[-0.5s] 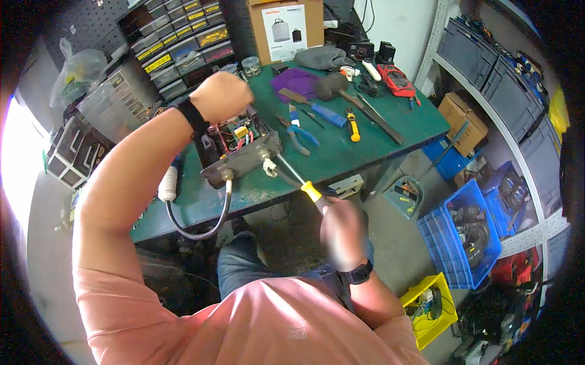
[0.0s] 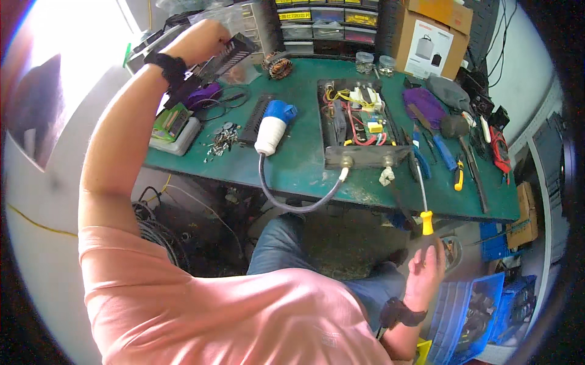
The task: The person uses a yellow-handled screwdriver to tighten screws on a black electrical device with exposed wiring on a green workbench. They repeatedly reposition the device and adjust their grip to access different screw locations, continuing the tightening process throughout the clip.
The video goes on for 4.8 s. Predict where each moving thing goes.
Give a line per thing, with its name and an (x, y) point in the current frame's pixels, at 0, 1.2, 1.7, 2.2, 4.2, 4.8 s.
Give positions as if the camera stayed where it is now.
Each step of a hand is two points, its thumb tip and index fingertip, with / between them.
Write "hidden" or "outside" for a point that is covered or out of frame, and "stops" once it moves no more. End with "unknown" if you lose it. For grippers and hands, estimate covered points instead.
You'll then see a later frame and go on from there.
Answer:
yellow-handled screwdriver: (427, 222) (434, 230) (421, 225) (425, 225) (300, 153) (309, 150)
black vented plastic panel: (224, 59) (255, 110) stops
left hand: (223, 43)/(223, 41) (233, 103)/(230, 106) (213, 133)/(210, 134) (240, 111)/(239, 110) (328, 152)/(337, 151) (334, 151)/(339, 146)
right hand: (433, 246)/(433, 235) (443, 258)/(432, 253) (429, 251)/(422, 240) (428, 256)/(423, 237) (401, 166)/(403, 168) (401, 167)/(404, 170)

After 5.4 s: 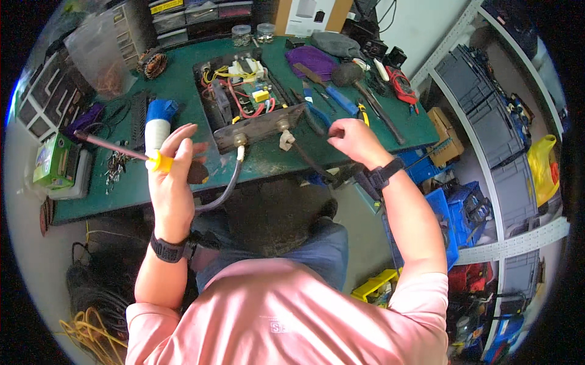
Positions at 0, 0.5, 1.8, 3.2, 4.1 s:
yellow-handled screwdriver: (157, 162) (155, 187) (115, 221) (357, 116) (335, 112)
black vented plastic panel: (138, 116) (138, 116) (138, 116) (139, 117) (113, 69)
left hand: (186, 142)/(193, 127) (177, 170)/(184, 154) (119, 203)/(130, 189) (134, 151)/(135, 141) (81, 126)/(76, 106)
right hand: (330, 139)/(332, 134) (321, 131)/(321, 134) (120, 183)/(118, 170) (366, 139)/(371, 133) (349, 133)/(359, 119)

